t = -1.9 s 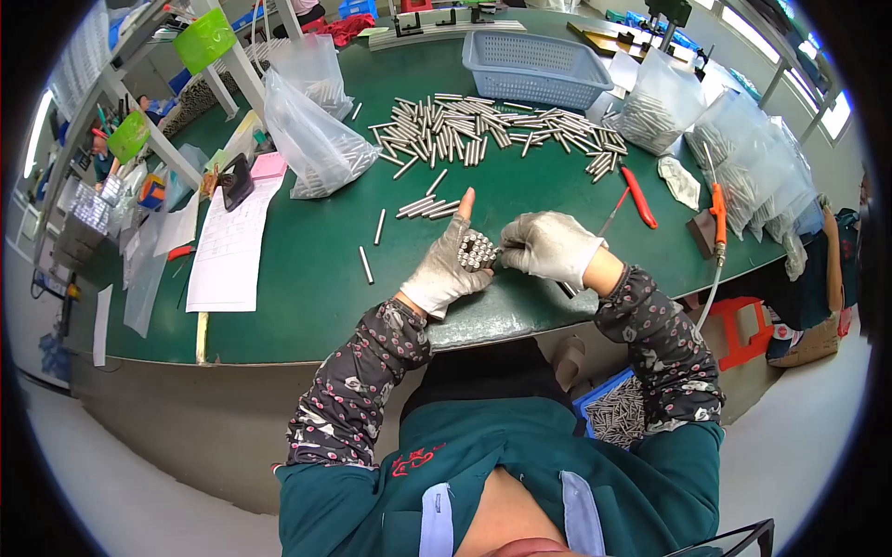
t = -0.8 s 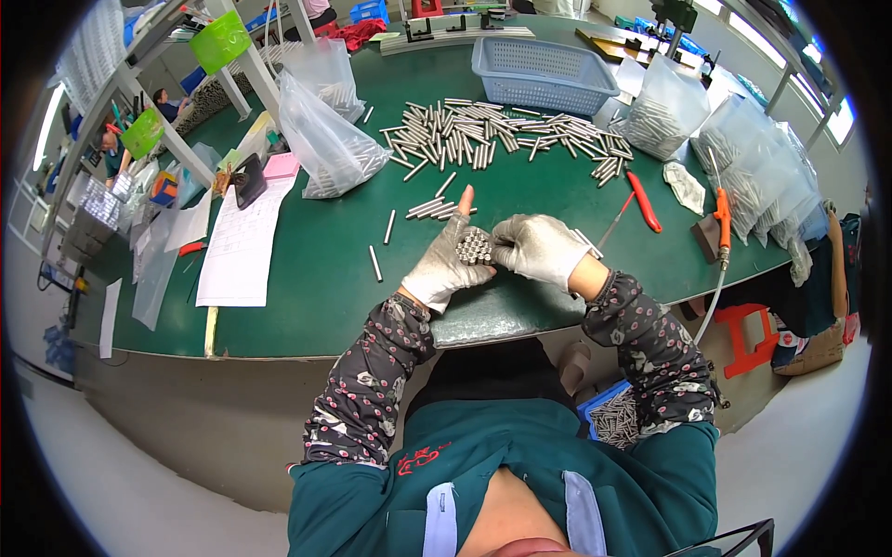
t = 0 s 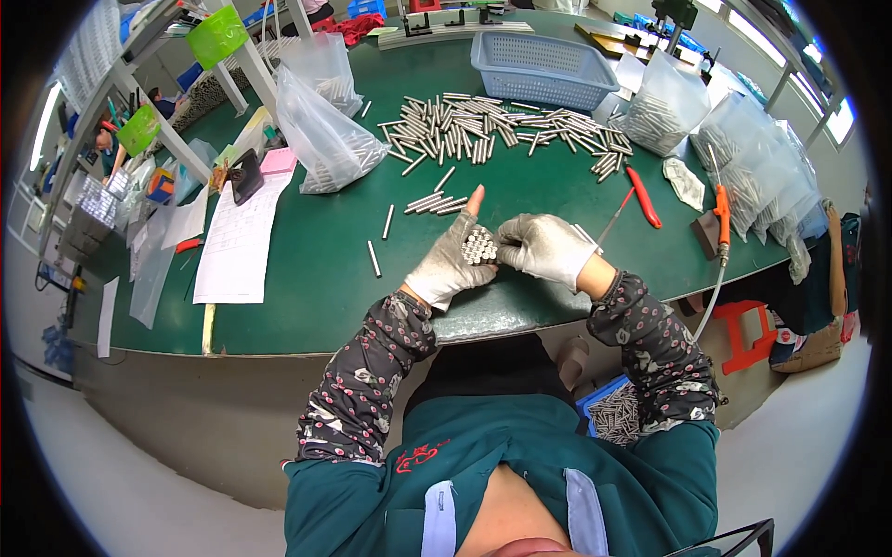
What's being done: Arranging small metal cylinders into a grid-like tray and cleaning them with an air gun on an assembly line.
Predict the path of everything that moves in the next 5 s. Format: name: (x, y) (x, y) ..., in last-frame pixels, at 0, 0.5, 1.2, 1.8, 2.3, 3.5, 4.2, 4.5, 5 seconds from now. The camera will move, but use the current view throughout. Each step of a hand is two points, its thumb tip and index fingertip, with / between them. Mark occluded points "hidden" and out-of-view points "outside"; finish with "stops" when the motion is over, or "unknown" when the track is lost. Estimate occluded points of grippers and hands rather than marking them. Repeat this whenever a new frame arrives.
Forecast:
left hand: (498, 279)/(479, 189) (498, 273)/(477, 190) (495, 279)/(480, 190) (493, 280)/(453, 183) (494, 278)/(454, 183) (495, 275)/(462, 185) (492, 278)/(457, 185) (490, 274)/(471, 191) (505, 273)/(500, 210)
right hand: (499, 252)/(499, 247) (498, 248)/(499, 241) (498, 253)/(500, 239) (494, 255)/(495, 247) (495, 253)/(494, 247) (502, 245)/(497, 238) (498, 249)/(485, 236) (497, 240)/(493, 225) (504, 214)/(464, 215)

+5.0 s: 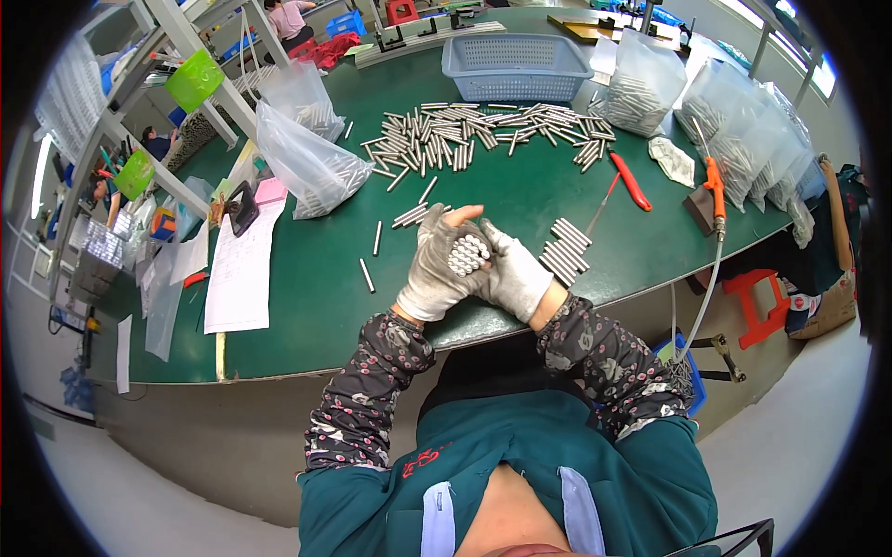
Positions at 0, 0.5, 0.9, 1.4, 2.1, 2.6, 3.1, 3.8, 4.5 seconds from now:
large bundle of metal cylinders: (468, 255) (482, 267) (496, 268) (484, 266) (466, 251) (455, 238) (449, 244) (453, 239) (461, 237)
thin flat metal file: (602, 203) (602, 203) (602, 203) (602, 203) (602, 203) (602, 203) (602, 203) (597, 224) (608, 208)
left hand: (493, 275)/(479, 215) (498, 273)/(476, 198) (502, 270)/(487, 189) (496, 271)/(500, 234) (492, 270)/(476, 237) (481, 260)/(464, 222) (470, 267)/(457, 234) (475, 260)/(464, 233) (480, 263)/(467, 223)
right hand: (484, 218)/(445, 224) (480, 223)/(457, 224) (487, 224)/(469, 223) (499, 222)/(463, 230) (478, 247)/(454, 237) (480, 261)/(484, 243) (530, 228)/(524, 209) (610, 204)/(608, 199) (619, 214)/(612, 203)

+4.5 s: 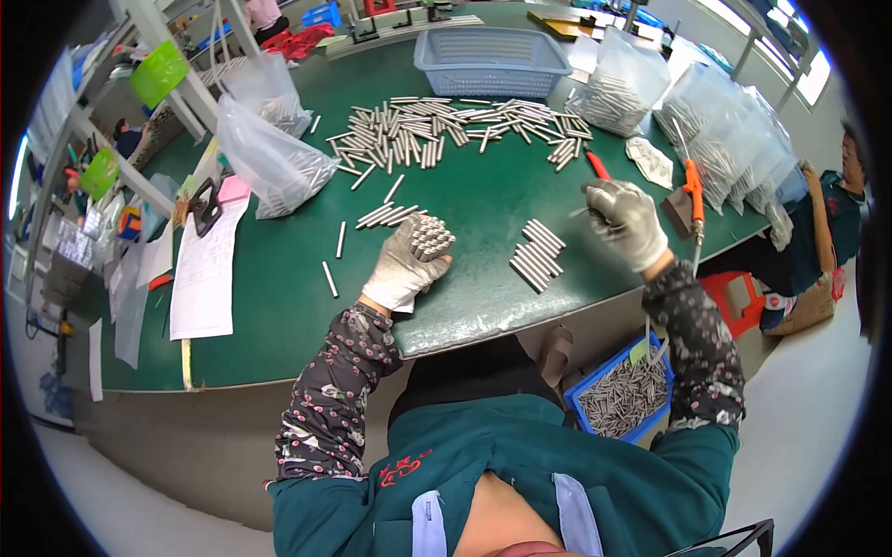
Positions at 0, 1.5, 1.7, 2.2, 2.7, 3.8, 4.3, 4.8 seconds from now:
large bundle of metal cylinders: (431, 238) (445, 257) (439, 264) (442, 283) (430, 246) (444, 240) stops
thin flat metal file: (585, 210) (584, 219) (584, 219) (584, 219) (568, 197) (483, 204) (463, 236) (492, 215)
small bunch of metal cylinders: (537, 255) (543, 162) (532, 90) (514, 70) hidden hidden hidden hidden
left hand: (450, 265)/(437, 223) (461, 277)/(452, 247) (457, 282)/(446, 254) (459, 298)/(450, 270) (449, 272)/(440, 237) (458, 269)/(456, 229) stops
right hand: (596, 217)/(589, 205) (547, 184)/(535, 170) (532, 115)/(526, 103) (525, 73)/(523, 64) (584, 191)/(583, 185) (486, 208)/(491, 208) (468, 230)/(482, 226) (494, 220)/(505, 220)

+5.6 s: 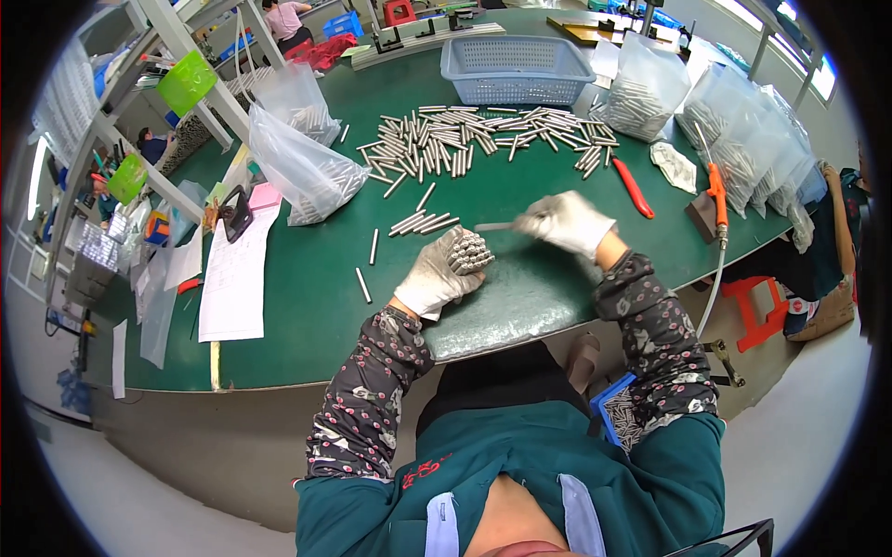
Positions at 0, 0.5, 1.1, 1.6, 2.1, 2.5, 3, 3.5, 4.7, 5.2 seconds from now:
large bundle of metal cylinders: (470, 253) (465, 259) (462, 254) (460, 245) (456, 244) (455, 240) (456, 244) (457, 248) (454, 245) (453, 239)
thin flat metal file: (503, 227) (479, 244) (472, 245) (485, 216) (475, 247) (499, 219) (474, 238) (470, 248) (478, 247) (481, 243)
left hand: (485, 285)/(482, 247) (482, 287)/(479, 250) (478, 284)/(477, 246) (477, 270)/(465, 230) (477, 275)/(470, 238) (476, 272)/(470, 243) (475, 278)/(470, 244) (476, 280)/(472, 244) (473, 278)/(471, 244) (474, 266)/(465, 231)
right hand: (511, 231)/(520, 230) (500, 236)/(515, 234) (492, 232)/(502, 234) (507, 227)/(510, 239) (520, 242)/(491, 225) (511, 223)/(512, 218) (501, 235)/(500, 228) (502, 236)/(501, 230) (506, 245)/(504, 242) (504, 244)/(502, 246)

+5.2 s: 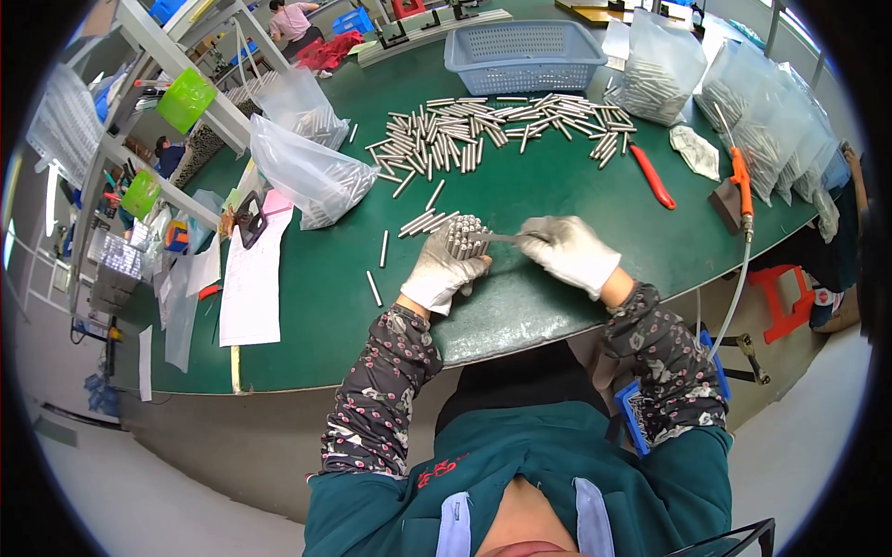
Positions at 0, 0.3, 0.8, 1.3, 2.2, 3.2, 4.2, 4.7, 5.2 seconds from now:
large bundle of metal cylinders: (467, 237) (464, 235) (462, 236) (464, 239) (466, 247) (484, 249) stops
thin flat metal file: (499, 238) (510, 232) (505, 223) (499, 244) (530, 209) (489, 232) (497, 250) (505, 247) (508, 225)
left hand: (489, 264)/(479, 227) (487, 260)/(478, 228) (487, 268)/(478, 230) (488, 267)/(477, 225) (488, 276)/(479, 241) (514, 279)/(478, 196) (502, 275)/(475, 193) stops
right hand: (519, 241)/(518, 242) (522, 237)/(523, 240) (521, 231)/(520, 232) (522, 242)/(521, 240) (543, 218)/(544, 216) (489, 259)/(494, 226) (513, 234)/(523, 226) (520, 231)/(529, 223) (524, 219)/(538, 215)

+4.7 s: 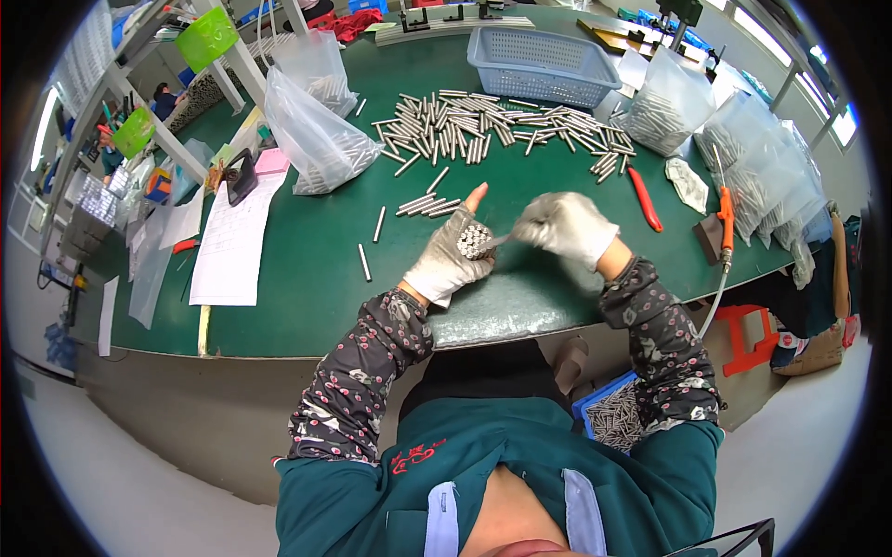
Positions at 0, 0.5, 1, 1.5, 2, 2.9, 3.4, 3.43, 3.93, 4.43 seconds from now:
thin flat metal file: (499, 241) (505, 221) (514, 204) (511, 202) (487, 229) (504, 230) (494, 238) (492, 243) (491, 238) (491, 229)
left hand: (494, 269)/(482, 186) (493, 269)/(479, 186) (494, 269)/(466, 177) stops
right hand: (518, 228)/(525, 222) (522, 217)/(534, 216) (517, 207)/(532, 204) (513, 207)/(531, 200) (500, 213)/(522, 207) (516, 221)/(533, 223) (515, 225)/(530, 226) (511, 228)/(527, 228) (502, 225)/(522, 220) (500, 226)/(519, 222)

